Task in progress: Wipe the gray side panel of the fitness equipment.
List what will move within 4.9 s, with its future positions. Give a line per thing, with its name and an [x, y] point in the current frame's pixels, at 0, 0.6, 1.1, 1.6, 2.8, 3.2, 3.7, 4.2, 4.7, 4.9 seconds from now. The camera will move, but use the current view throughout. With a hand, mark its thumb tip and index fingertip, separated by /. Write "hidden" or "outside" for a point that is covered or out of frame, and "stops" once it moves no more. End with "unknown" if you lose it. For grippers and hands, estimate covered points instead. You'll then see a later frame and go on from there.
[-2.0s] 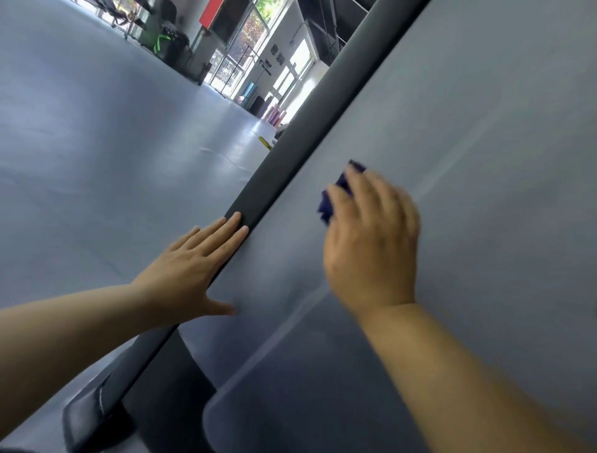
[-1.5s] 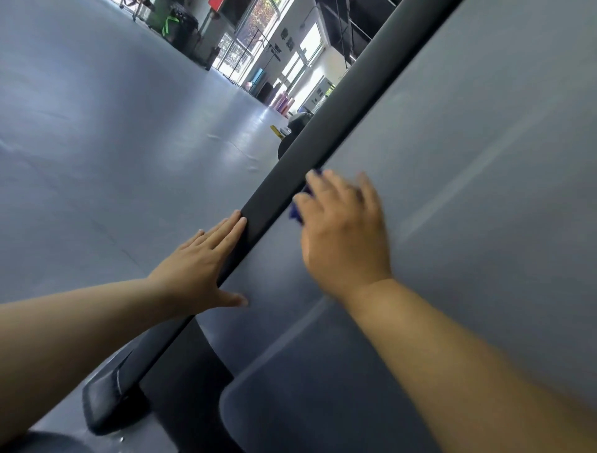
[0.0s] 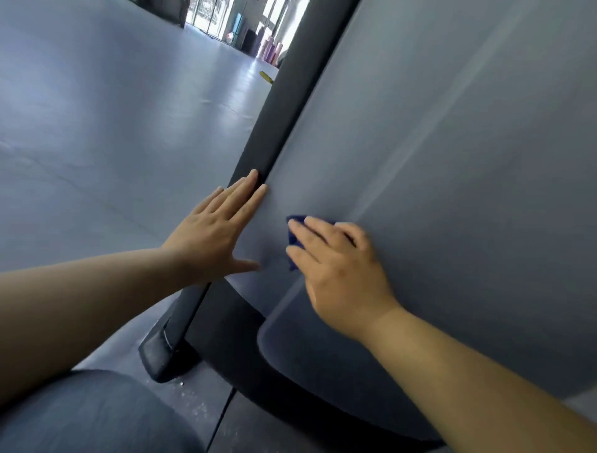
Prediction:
dark blue cloth: [306, 235] [350, 284] [412, 285] [468, 295] [444, 352] [459, 364] [488, 377] [554, 371] [591, 379] [528, 390]
left hand: [263, 268]/[264, 179] [325, 267]/[353, 210] [326, 290]/[370, 229] [364, 301]/[424, 242] [386, 325]/[454, 297] [396, 334]/[465, 309] [413, 337]/[476, 306] [448, 360]/[509, 330] [478, 361]/[545, 331] [479, 361]/[557, 335]
right hand: [314, 265]/[297, 246] [364, 314]/[333, 287] [421, 301]/[407, 276] [478, 310]/[463, 286] [450, 365]/[452, 342] [468, 374]/[462, 355] [504, 384]/[500, 364] [567, 378]/[568, 361] outside [541, 402]/[538, 382]

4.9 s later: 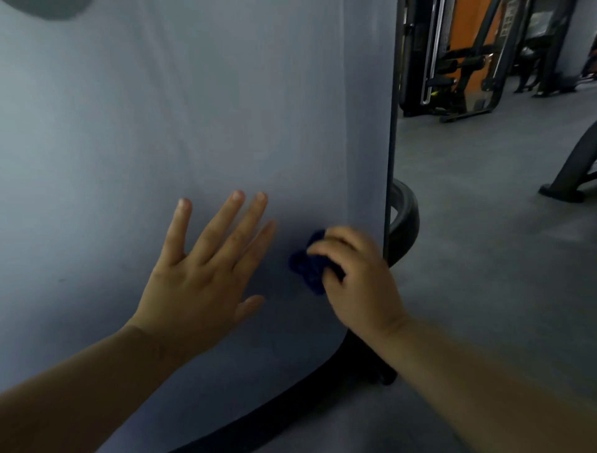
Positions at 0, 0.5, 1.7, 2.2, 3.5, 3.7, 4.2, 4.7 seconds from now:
dark blue cloth: [314, 263] [342, 251] [375, 275] [379, 290] [327, 284] [318, 346] [312, 330] [277, 346]
left hand: [252, 286]/[257, 213] [278, 293]/[294, 223] [313, 304]/[330, 242] [320, 308]/[333, 248] [235, 343]/[262, 289] [218, 355]/[246, 302] [168, 358]/[194, 304] [126, 368]/[131, 308]
right hand: [329, 263]/[316, 249] [355, 256]/[344, 240] [387, 279]/[374, 264] [385, 283]/[378, 269] [333, 290]/[334, 272] [330, 346]/[323, 331] [322, 320]/[311, 314] [288, 343]/[274, 332]

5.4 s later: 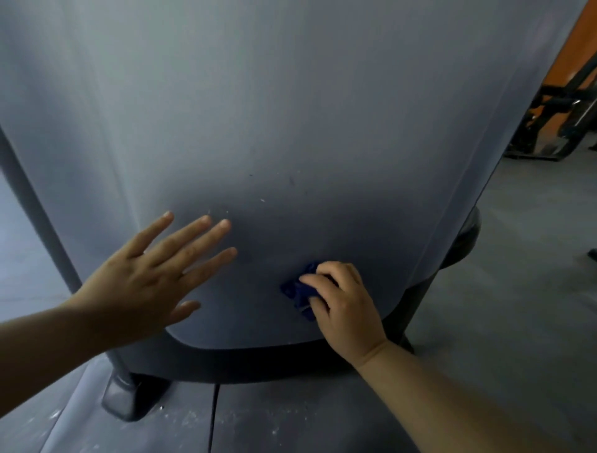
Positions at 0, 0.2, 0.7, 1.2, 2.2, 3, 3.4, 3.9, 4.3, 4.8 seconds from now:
dark blue cloth: [305, 290] [301, 191] [255, 197] [193, 217] [162, 317] [85, 242] [81, 287] [73, 304] [36, 275] [86, 299]
left hand: [201, 291]/[228, 237] [182, 286]/[203, 229] [137, 307]/[161, 242] [108, 327]/[135, 249] [79, 321]/[95, 243] [44, 326]/[57, 253] [40, 340]/[49, 264] [46, 350]/[48, 266] [23, 293]/[67, 249] [108, 304]/[99, 284]
right hand: [314, 286]/[305, 274] [308, 196]/[310, 172] [259, 201]/[257, 175] [207, 221]/[192, 200] [175, 327]/[163, 312] [93, 255]/[86, 238] [88, 303]/[92, 297] [82, 310]/[70, 303] [30, 282]/[34, 251] [191, 305]/[161, 283]

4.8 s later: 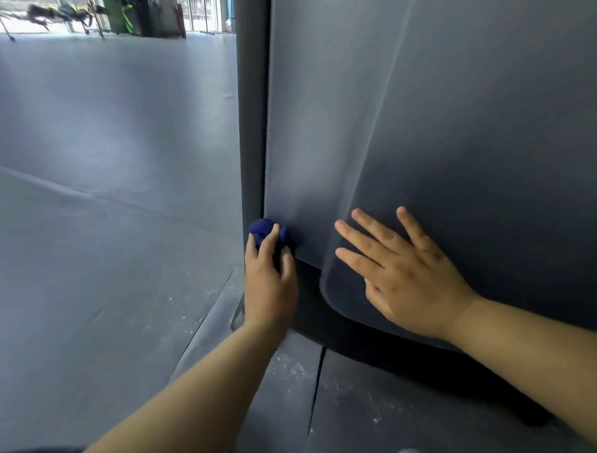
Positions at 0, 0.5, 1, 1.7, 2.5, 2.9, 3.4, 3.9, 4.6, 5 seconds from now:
dark blue cloth: [269, 237] [283, 265] [271, 252] [289, 260] [294, 330] [296, 318] [284, 309] [265, 298] [273, 294] [295, 340]
left hand: [286, 247]/[278, 227] [294, 281]/[280, 257] [281, 266]/[268, 243] [295, 279]/[292, 253] [295, 344]/[300, 329] [298, 332]/[301, 322] [287, 322]/[284, 308] [266, 309]/[260, 293] [278, 305]/[273, 287] [297, 347]/[301, 341]
right hand: [369, 273]/[342, 242] [359, 293]/[335, 259] [359, 307]/[335, 277] [364, 305]/[345, 286] [356, 313]/[339, 288] [352, 325]/[331, 292] [348, 335]/[325, 302] [350, 334]/[325, 304] [355, 335]/[329, 305] [379, 344]/[354, 310]

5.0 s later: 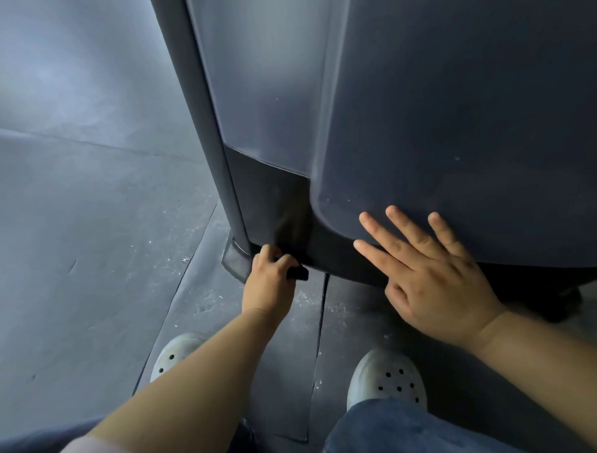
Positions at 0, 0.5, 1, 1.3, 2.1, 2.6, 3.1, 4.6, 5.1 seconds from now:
dark blue cloth: [293, 270] [314, 243] [349, 204] [334, 246] [451, 174] [357, 247] [308, 280] [429, 219] [395, 250]
left hand: [295, 277]/[300, 271] [316, 247]/[316, 243] [346, 212]/[344, 207] [334, 250]/[339, 245] [446, 176]/[444, 175] [355, 250]/[360, 243] [304, 287]/[309, 279] [430, 236]/[431, 214] [393, 265]/[404, 258]
right hand: [394, 266]/[360, 228] [418, 265]/[382, 224] [436, 266]/[408, 220] [446, 274]/[424, 225] [460, 280]/[456, 224] [426, 301]/[405, 251] [414, 292]/[386, 246] [503, 297]/[476, 228] [569, 234]/[515, 183]

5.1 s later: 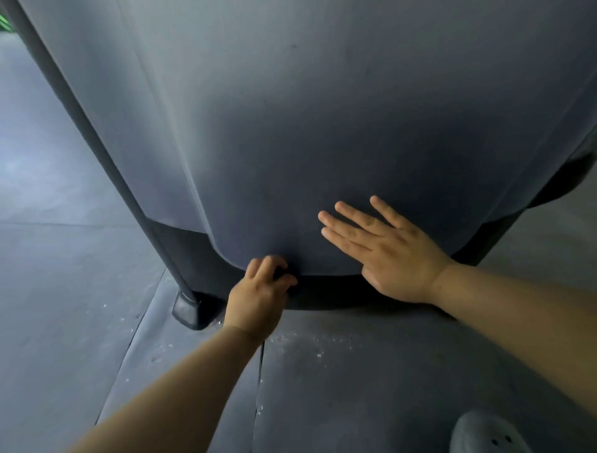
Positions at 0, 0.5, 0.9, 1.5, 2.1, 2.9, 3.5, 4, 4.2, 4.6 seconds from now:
dark blue cloth: [285, 276] [321, 231] [346, 222] [338, 257] [293, 298] [299, 317] [319, 300] [331, 283] [318, 312] [350, 310]
left hand: [285, 289]/[291, 282] [321, 232]/[319, 224] [342, 226]/[341, 218] [334, 261]/[334, 256] [296, 301]/[298, 293] [295, 322]/[296, 319] [324, 304]/[327, 300] [331, 283]/[335, 283] [315, 319]/[321, 313] [354, 320]/[346, 293]
right hand: [368, 248]/[328, 220] [408, 237]/[362, 211] [422, 249]/[382, 212] [394, 268]/[361, 236] [363, 278]/[328, 255] [374, 273]/[345, 254] [385, 272]/[357, 253] [385, 274]/[356, 254] [386, 278]/[357, 254] [394, 290]/[362, 262]

